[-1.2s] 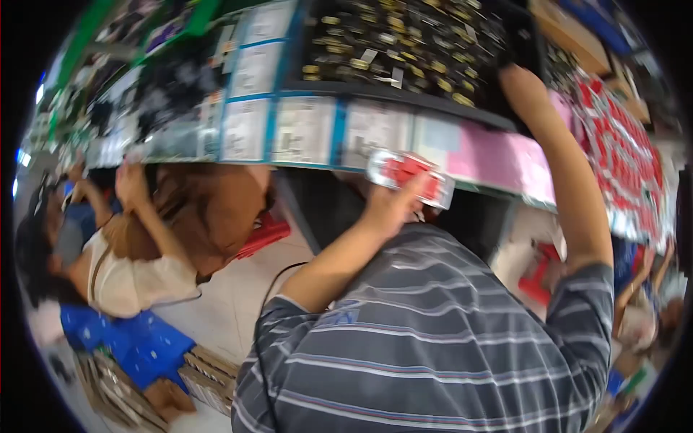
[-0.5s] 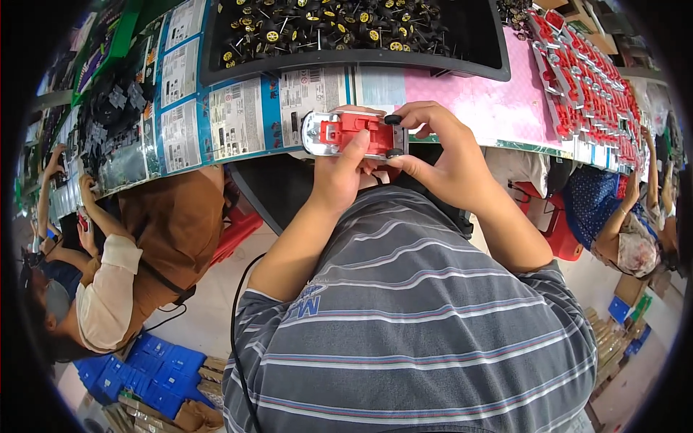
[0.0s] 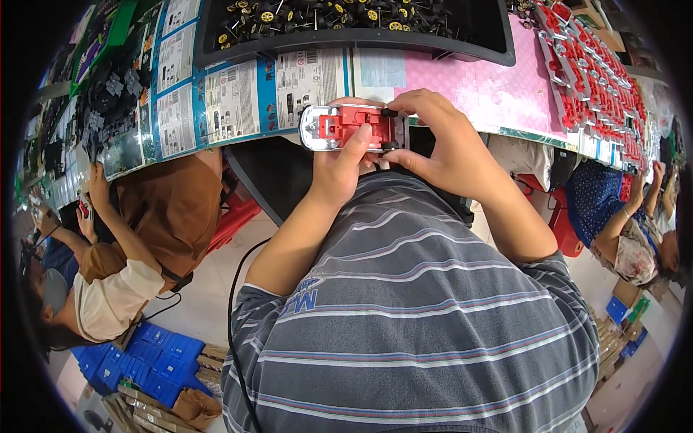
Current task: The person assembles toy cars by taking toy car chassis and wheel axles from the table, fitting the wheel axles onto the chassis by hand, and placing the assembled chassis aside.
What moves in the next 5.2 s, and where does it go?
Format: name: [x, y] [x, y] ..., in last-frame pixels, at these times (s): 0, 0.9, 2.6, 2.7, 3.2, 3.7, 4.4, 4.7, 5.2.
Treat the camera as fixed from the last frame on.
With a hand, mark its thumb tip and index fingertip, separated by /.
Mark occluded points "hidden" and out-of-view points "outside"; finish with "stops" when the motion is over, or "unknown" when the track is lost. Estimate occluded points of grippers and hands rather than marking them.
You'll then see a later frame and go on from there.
red and silver toy car chassis: [353, 129] [369, 127] [362, 122] [360, 125] [359, 128] [358, 131] [362, 130] [369, 127] [362, 127]
axle with black wheels: [390, 129] [355, 125] [334, 115] [333, 119] [331, 123] [334, 124] [338, 120] [346, 117] [337, 117]
axle with black wheels: hidden hidden hidden hidden hidden hidden hidden [532, 15] [403, 128]
left hand: [367, 127]/[366, 104] [394, 146]/[393, 122] [370, 118]/[374, 104] [372, 122]/[375, 107] [370, 126]/[373, 111] [363, 125]/[368, 112] [369, 126]/[373, 112] [374, 124]/[383, 112] [371, 123]/[376, 110]
right hand: [398, 155]/[397, 109] [363, 151]/[361, 101] [402, 151]/[405, 100] [401, 149]/[400, 100] [398, 157]/[393, 107] [470, 11]/outside [511, 5]/[515, 7] [536, 17]/[532, 20] [403, 154]/[413, 134]

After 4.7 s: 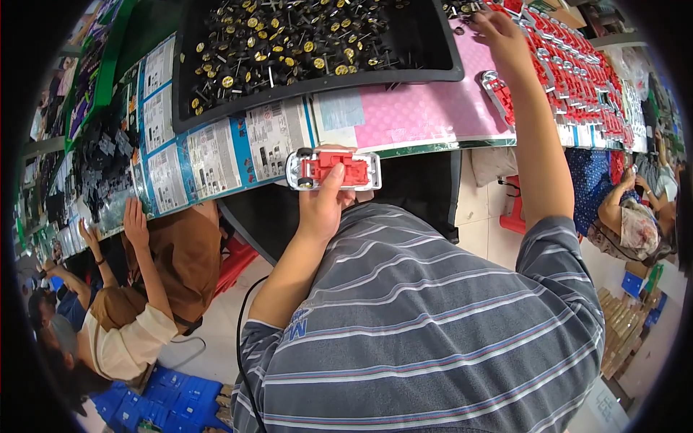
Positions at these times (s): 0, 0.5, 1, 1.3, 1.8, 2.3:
red and silver toy car chassis: [334, 170] [327, 172] [288, 168] [184, 166] [164, 172] [164, 172]
red and silver toy car chassis: [497, 97] [497, 97] [497, 97] [503, 96] [501, 100] [327, 176]
axle with black wheels: [305, 169] [297, 171] [254, 171] [163, 174] [155, 173] [144, 171]
axle with black wheels: [474, 18] [357, 170] [311, 169] [198, 158] [185, 169] [170, 183]
left hand: [337, 166]/[345, 153] [333, 167]/[338, 152] [295, 173]/[294, 159] [176, 168]/[179, 161] [168, 175]/[162, 181] [337, 169]/[347, 161]
right hand: [480, 18]/[477, 22] [367, 190]/[373, 170] [438, 113]/[448, 88] [504, 112]/[515, 98] [506, 119]/[512, 107] [362, 53]/[361, 36]

